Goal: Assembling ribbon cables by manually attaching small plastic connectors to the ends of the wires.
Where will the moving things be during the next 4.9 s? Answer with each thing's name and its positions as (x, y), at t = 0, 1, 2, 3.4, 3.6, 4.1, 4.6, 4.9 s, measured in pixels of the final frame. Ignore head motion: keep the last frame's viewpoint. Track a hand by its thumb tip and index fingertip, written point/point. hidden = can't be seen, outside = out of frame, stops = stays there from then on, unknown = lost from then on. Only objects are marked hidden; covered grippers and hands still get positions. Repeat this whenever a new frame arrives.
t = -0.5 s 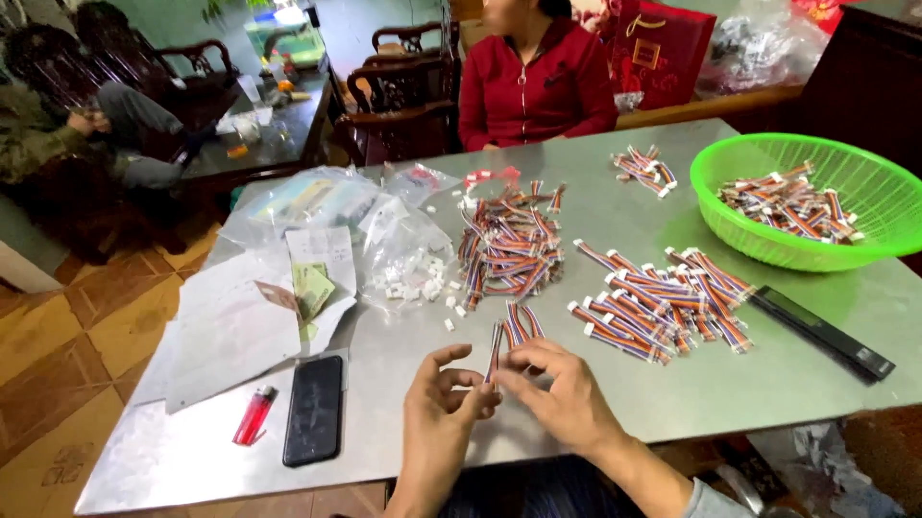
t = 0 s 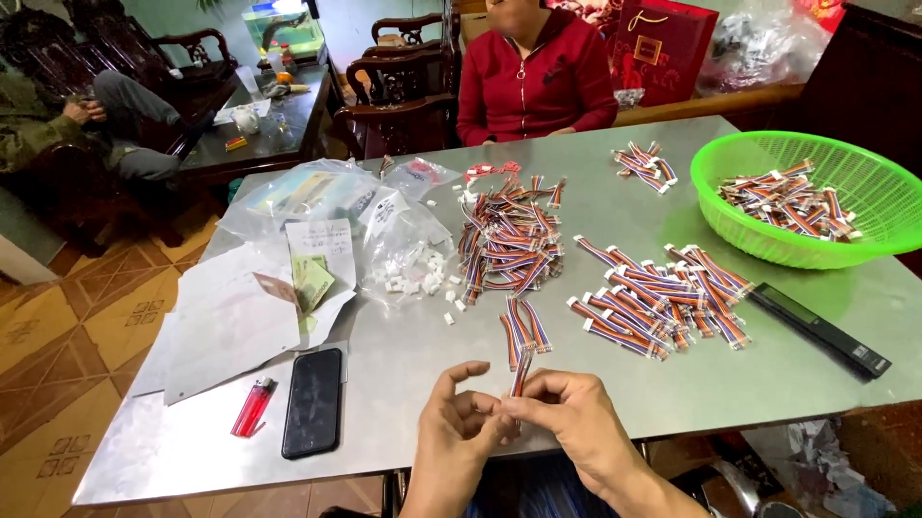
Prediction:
multicolored ribbon cable: (520, 378) (518, 409) (519, 444) (536, 454) (540, 454) (536, 421) (534, 393) (529, 393)
small white plastic connector: (448, 318) (448, 318) (448, 318) (448, 318) (448, 318) (448, 318) (466, 344) (479, 361)
left hand: (514, 412)/(487, 371) (515, 441)/(496, 387) (513, 402)/(512, 412) (515, 400)/(506, 412) (516, 403)/(514, 409) (521, 388)/(517, 402) (452, 325)/(450, 324) (461, 359)/(466, 351)
right hand: (500, 403)/(512, 414) (512, 395)/(523, 408) (504, 414)/(522, 439) (510, 417)/(527, 439) (513, 419)/(536, 440) (521, 398)/(518, 408) (531, 392)/(538, 406) (529, 393)/(535, 407)

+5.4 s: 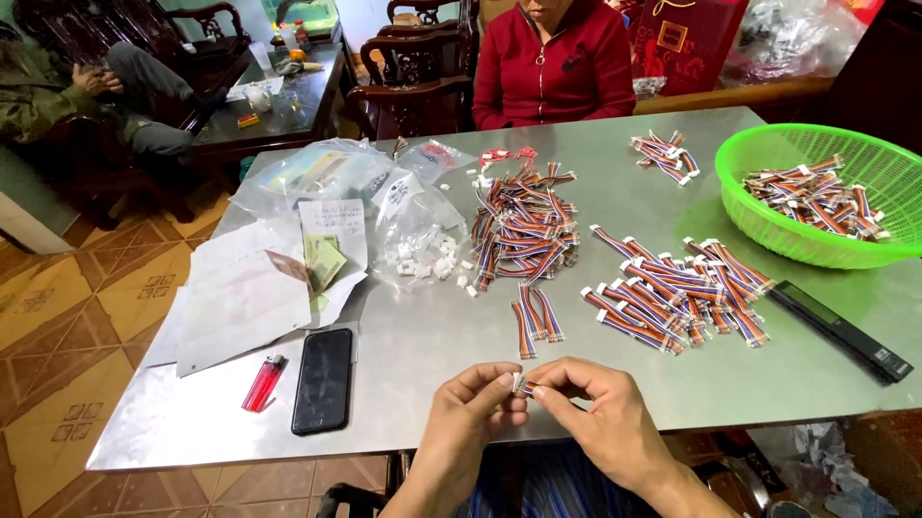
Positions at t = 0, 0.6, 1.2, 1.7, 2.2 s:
left hand: (513, 377)/(519, 373) (519, 383)/(527, 379) (515, 397)/(526, 384) (518, 392)/(527, 386) (517, 389)/(526, 383)

